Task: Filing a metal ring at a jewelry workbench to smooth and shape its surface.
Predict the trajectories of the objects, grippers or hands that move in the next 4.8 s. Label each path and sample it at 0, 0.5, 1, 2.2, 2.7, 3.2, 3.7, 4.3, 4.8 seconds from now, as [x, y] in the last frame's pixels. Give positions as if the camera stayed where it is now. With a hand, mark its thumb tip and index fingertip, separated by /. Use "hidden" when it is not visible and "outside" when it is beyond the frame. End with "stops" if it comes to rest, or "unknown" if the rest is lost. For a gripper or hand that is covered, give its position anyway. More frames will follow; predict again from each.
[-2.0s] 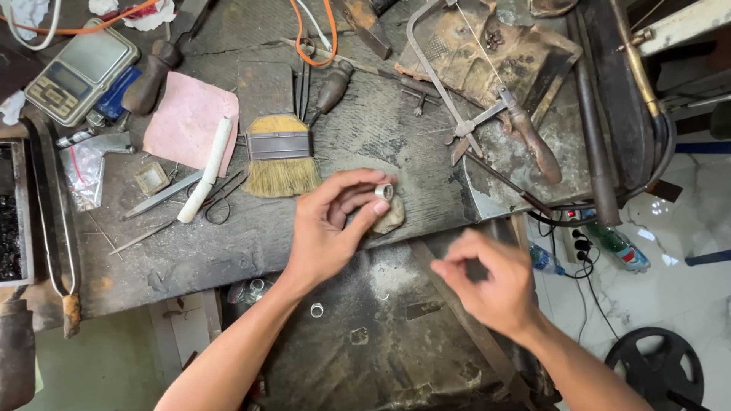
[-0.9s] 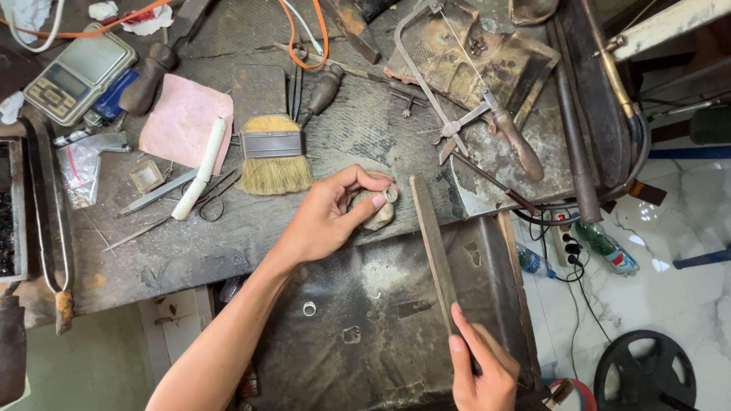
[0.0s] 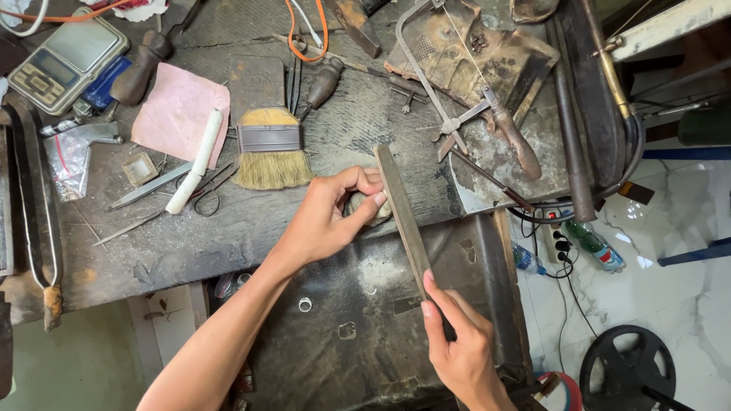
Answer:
long flat metal file: [417, 255] [394, 196] [402, 185] [383, 164] [418, 251] [407, 232] [393, 169] [423, 272] [389, 166]
right hand: [427, 305]/[425, 275] [409, 256]/[408, 224] [414, 250]/[417, 218] [400, 229]/[395, 200] [427, 308]/[430, 277] [413, 288]/[417, 252] [407, 226]/[400, 198] [432, 321]/[433, 292] [404, 226]/[398, 200]

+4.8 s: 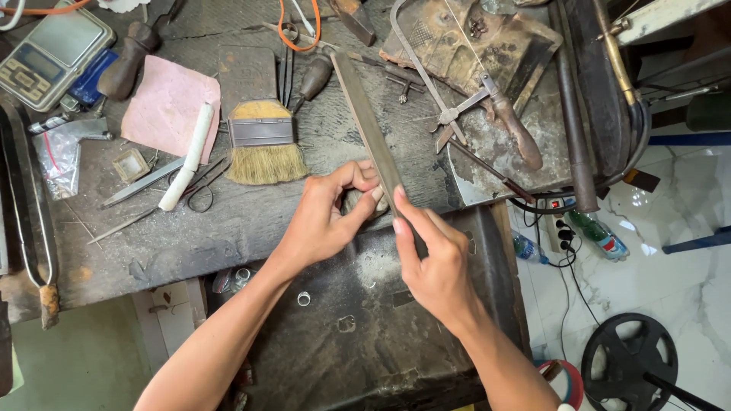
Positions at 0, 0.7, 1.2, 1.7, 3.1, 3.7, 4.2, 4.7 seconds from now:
long flat metal file: [383, 158] [417, 268] [384, 170] [410, 215] [420, 261] [384, 162] [414, 226] [399, 204]
right hand: [399, 219]/[392, 192] [427, 321]/[429, 292] [398, 237]/[400, 202] [418, 278]/[423, 245] [432, 318]/[433, 284] [397, 231]/[400, 194] [423, 292]/[429, 260] [408, 267]/[412, 232]

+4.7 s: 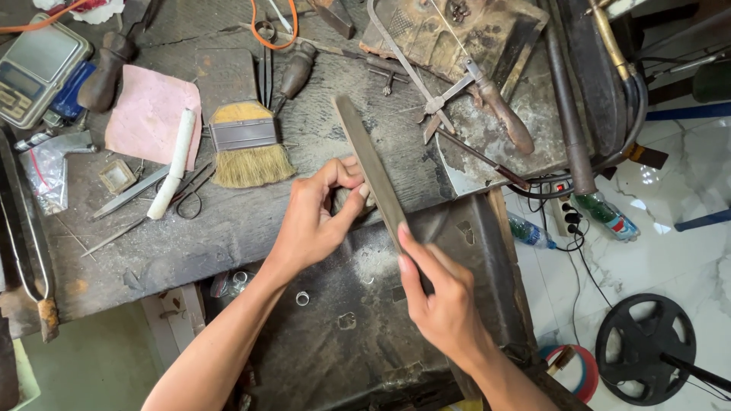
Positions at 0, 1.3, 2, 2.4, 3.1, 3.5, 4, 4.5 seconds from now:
long flat metal file: [387, 200] [370, 163] [414, 263] [378, 180] [414, 256] [381, 190] [398, 199] [395, 220]
right hand: [400, 263]/[402, 227] [386, 229]/[387, 195] [429, 318]/[429, 286] [393, 248]/[394, 212] [426, 312]/[429, 281] [395, 254]/[396, 220] [411, 264]/[413, 232] [407, 280]/[408, 244]

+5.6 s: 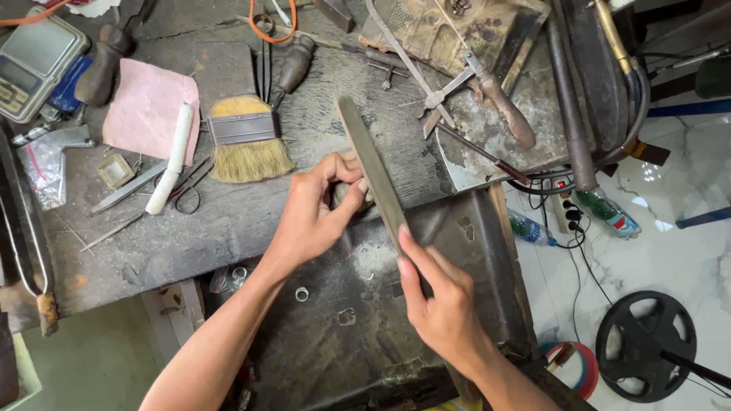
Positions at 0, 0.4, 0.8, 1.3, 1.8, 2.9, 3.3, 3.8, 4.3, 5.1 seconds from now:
long flat metal file: [388, 202] [369, 141] [414, 264] [358, 127] [415, 258] [412, 262] [368, 156] [405, 221] [377, 179] [424, 255]
left hand: [365, 185]/[357, 190] [364, 183]/[357, 187] [363, 182]/[355, 187] [364, 185]/[356, 190] [363, 182]/[358, 187] [363, 183]/[357, 184] [362, 183]/[354, 191] [364, 182]/[356, 187] [361, 184]/[354, 191] [360, 184]/[364, 167]
right hand: [403, 264]/[396, 237] [392, 208]/[385, 178] [427, 317]/[428, 285] [379, 198]/[377, 163] [430, 313]/[431, 280] [427, 315]/[420, 291] [384, 227]/[386, 191] [418, 280]/[421, 247] [390, 243]/[393, 202] [425, 291]/[438, 263]

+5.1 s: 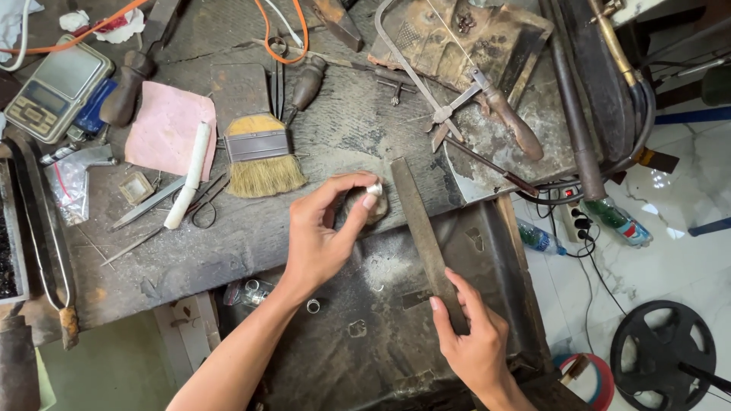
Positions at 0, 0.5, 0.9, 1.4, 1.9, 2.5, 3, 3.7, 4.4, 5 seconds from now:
right hand: [437, 303]/[449, 275] [389, 205]/[389, 184] [381, 194]/[380, 179] [382, 194]/[378, 181] [380, 195]/[377, 181] [380, 195]/[377, 181] [381, 196]/[379, 183] [380, 202]/[380, 191] stops

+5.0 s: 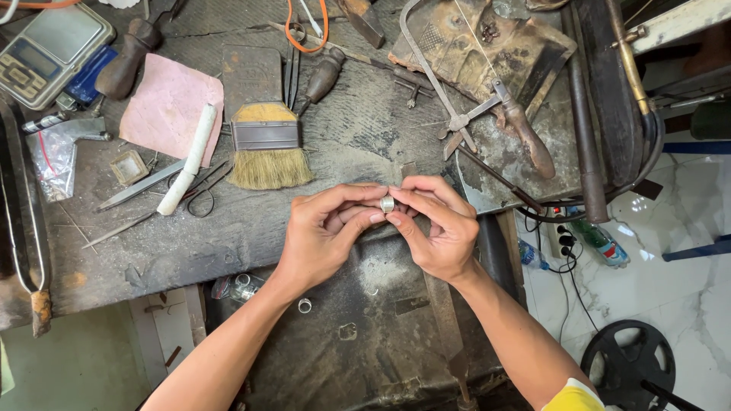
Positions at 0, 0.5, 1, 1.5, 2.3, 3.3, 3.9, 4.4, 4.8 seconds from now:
left hand: [381, 214]/[382, 192] [382, 212]/[384, 192] [381, 213]/[383, 193] [380, 212]/[382, 190] [389, 219]/[385, 192] [384, 212]/[377, 171] [386, 214]/[379, 176] [387, 215]/[375, 169] [389, 217]/[376, 170]

